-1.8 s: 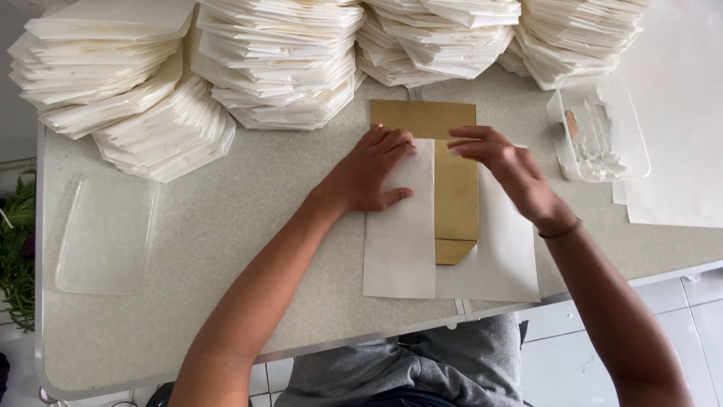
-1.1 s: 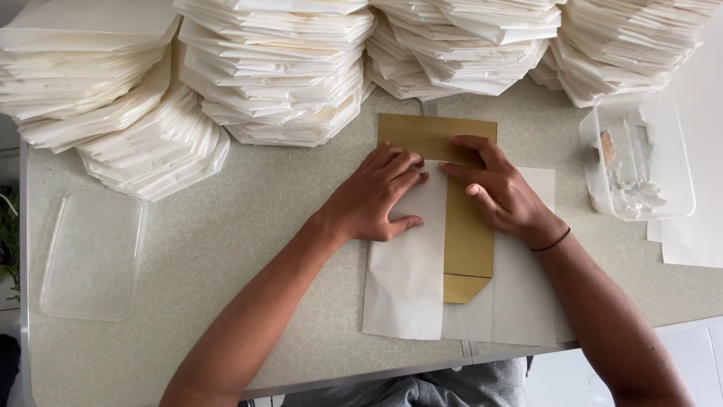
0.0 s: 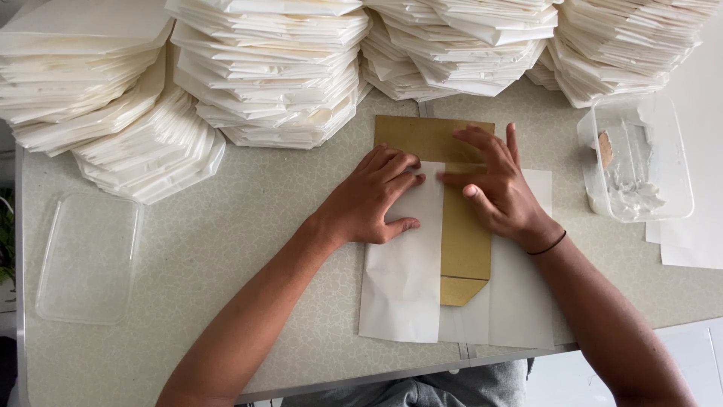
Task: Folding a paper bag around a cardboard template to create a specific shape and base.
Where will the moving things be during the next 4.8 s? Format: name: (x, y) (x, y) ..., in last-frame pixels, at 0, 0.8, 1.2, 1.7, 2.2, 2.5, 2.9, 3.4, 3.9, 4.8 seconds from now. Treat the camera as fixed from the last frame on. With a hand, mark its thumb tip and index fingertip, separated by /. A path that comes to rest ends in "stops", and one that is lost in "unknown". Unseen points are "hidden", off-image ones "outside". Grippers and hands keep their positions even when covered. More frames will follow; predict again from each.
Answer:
right hand: (466, 194)/(442, 184) (459, 195)/(434, 176) (465, 190)/(441, 175) (462, 204)/(444, 196) (458, 235)/(441, 226) (455, 207)/(438, 187) (459, 218)/(441, 203) (457, 234)/(442, 222) (454, 221)/(432, 201) (449, 261)/(443, 249)

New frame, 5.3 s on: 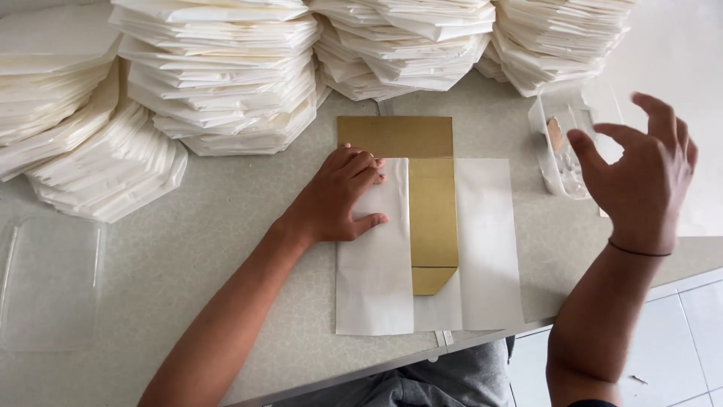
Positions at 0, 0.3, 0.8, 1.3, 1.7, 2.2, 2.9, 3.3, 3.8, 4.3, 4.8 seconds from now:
brown cardboard template: (415, 205) (415, 205) (415, 205) (415, 205) (415, 205) (415, 205) (415, 205) (415, 205) (415, 205) (411, 199) (404, 191)
left hand: (385, 222)/(379, 183) (385, 222)/(378, 183) (385, 223)/(378, 183) (384, 222)/(378, 185) (377, 191)/(377, 186) (376, 189)/(377, 187) (377, 190)/(376, 189) (377, 190)/(377, 187) (377, 190)/(377, 188) (377, 189)/(375, 187) (365, 182)/(365, 180)
right hand: (566, 140)/(593, 132) (546, 170)/(584, 175) (550, 164)/(580, 173) (605, 122)/(514, 157) (428, 218)/(407, 204) (407, 252)/(405, 226) (415, 272)/(407, 252) (417, 262)/(412, 242) (416, 271)/(412, 251) (415, 285)/(410, 262) (414, 293)/(410, 270)

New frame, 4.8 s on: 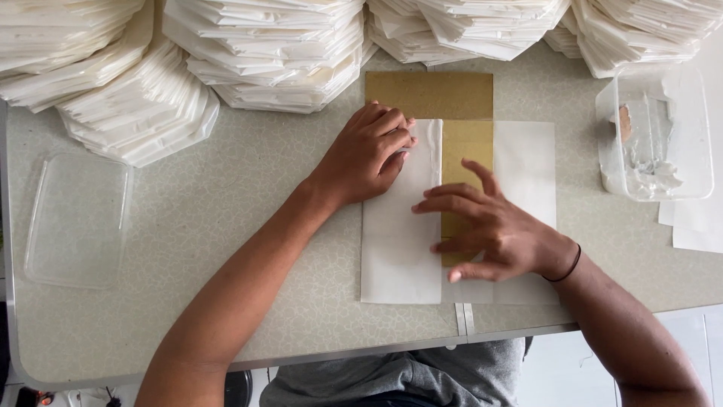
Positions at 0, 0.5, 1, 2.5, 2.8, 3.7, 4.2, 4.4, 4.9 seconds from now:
right hand: (447, 279)/(442, 253) (448, 276)/(445, 252) (450, 201)/(437, 163) (453, 260)/(439, 235) (447, 286)/(441, 261) (585, 133)/(606, 124) (595, 162)/(636, 171) (599, 160)/(629, 167) (605, 153)/(622, 172)

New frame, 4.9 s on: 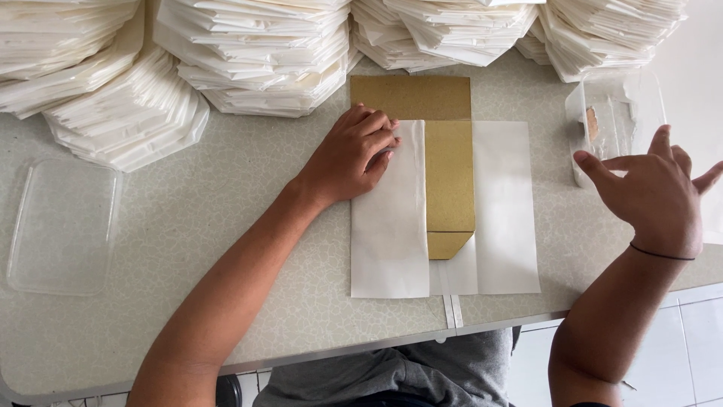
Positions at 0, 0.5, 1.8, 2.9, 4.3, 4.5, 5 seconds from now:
right hand: (576, 153)/(592, 171) (585, 145)/(599, 168) (438, 272)/(421, 238) (452, 294)/(423, 270) (434, 304)/(427, 273) (448, 313)/(425, 278) (447, 320)/(431, 287)

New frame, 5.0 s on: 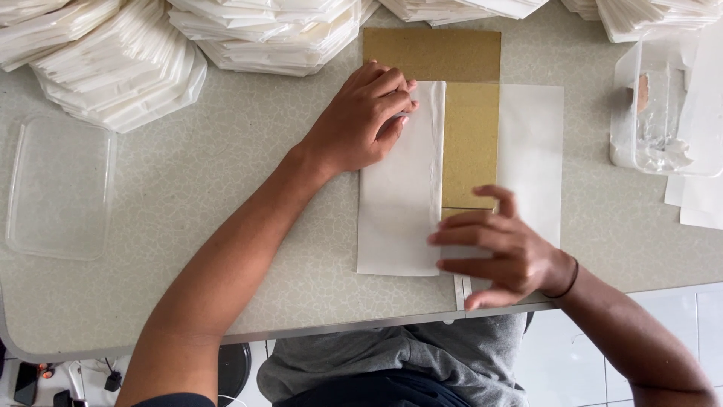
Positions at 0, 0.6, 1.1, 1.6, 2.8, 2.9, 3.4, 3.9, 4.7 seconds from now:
right hand: (458, 303)/(442, 267) (417, 303)/(430, 246) (414, 302)/(431, 241) (436, 324)/(443, 261) (616, 224)/(590, 185) (607, 223)/(577, 186) (423, 340)/(456, 333) (448, 337)/(509, 348) (438, 316)/(460, 288)

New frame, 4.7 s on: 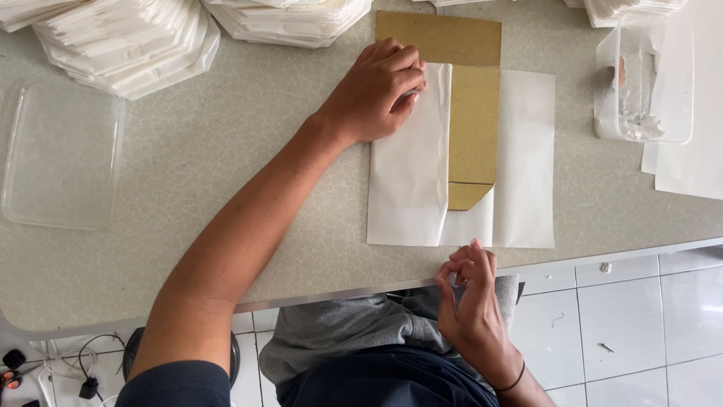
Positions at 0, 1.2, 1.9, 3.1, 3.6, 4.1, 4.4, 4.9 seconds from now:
left hand: (414, 94)/(418, 93) (414, 94)/(421, 88) (411, 89)/(414, 87) (417, 91)/(416, 92) (416, 96)/(419, 85) (417, 97)/(443, 80) (416, 96)/(448, 81) (414, 96)/(439, 89)
right hand: (447, 277)/(472, 243) (491, 273)/(557, 263) (521, 195)/(561, 150) (447, 110)/(478, 41) (436, 127)/(464, 49) (436, 144)/(454, 62) (459, 138)/(467, 56) (450, 116)/(483, 45)

